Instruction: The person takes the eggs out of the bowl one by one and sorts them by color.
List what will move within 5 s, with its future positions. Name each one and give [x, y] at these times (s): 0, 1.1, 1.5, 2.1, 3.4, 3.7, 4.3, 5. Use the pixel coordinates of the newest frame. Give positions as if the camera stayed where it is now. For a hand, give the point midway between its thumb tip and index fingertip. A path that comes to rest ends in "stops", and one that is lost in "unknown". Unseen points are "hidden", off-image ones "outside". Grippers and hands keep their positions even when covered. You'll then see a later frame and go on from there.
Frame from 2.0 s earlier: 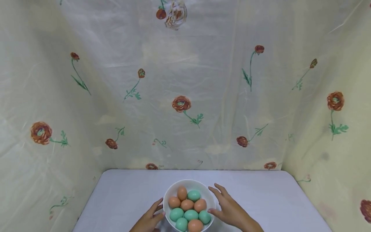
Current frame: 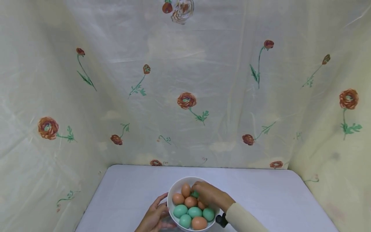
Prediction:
green egg: [196, 194] [195, 194] [196, 192] [208, 191] [238, 210] stops
right hand: [201, 191] [201, 191] [201, 189] [213, 188] [239, 204] [239, 204] [240, 203] [223, 188]

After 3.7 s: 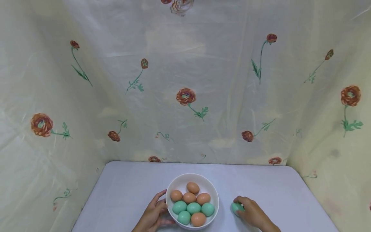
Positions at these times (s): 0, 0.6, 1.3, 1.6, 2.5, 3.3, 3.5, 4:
right hand: [238, 201] [239, 200] [222, 185] [204, 185] [183, 193] [180, 194] [180, 194] [181, 197]

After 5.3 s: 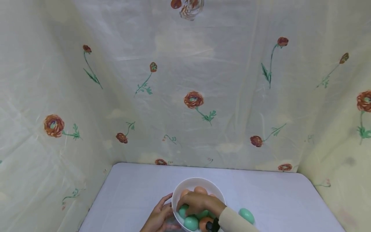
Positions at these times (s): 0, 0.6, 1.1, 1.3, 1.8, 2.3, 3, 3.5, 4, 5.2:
green egg: [184, 211] [194, 198] [233, 194] [243, 198] [253, 206] [253, 211] stops
right hand: [188, 207] [197, 194] [231, 189] [241, 193] [250, 198] [251, 201] [248, 187] [225, 177] [205, 187] [189, 207]

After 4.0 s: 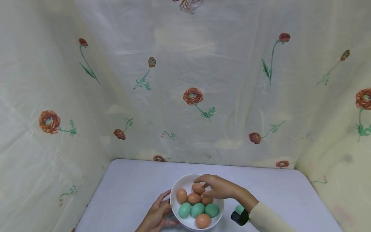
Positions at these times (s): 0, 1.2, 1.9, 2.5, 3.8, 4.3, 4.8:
green egg: [185, 210] [185, 210] [182, 212] [183, 211] [207, 200] [242, 197] [262, 203]
right hand: [204, 184] [187, 203] [186, 209] [187, 210] [209, 198] [240, 194] [260, 198]

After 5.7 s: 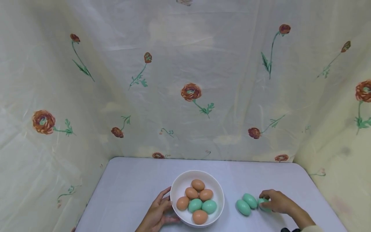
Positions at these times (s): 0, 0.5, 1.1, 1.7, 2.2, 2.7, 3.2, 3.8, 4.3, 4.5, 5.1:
right hand: [261, 196] [260, 196] [260, 189] [235, 184] [215, 188] [204, 195] [201, 201] [198, 204] stops

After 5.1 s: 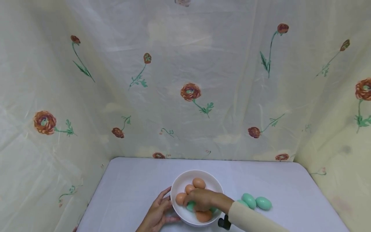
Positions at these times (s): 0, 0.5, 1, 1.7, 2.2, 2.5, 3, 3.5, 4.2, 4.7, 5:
green egg: [192, 206] [197, 202] [217, 193] [263, 193] [275, 200] [276, 203] [275, 205] [275, 206] [276, 208] [276, 208] hidden
right hand: [196, 202] [202, 199] [217, 191] [259, 189] [271, 193] [272, 195] [270, 197] [270, 197] [256, 186] [233, 184] [222, 186]

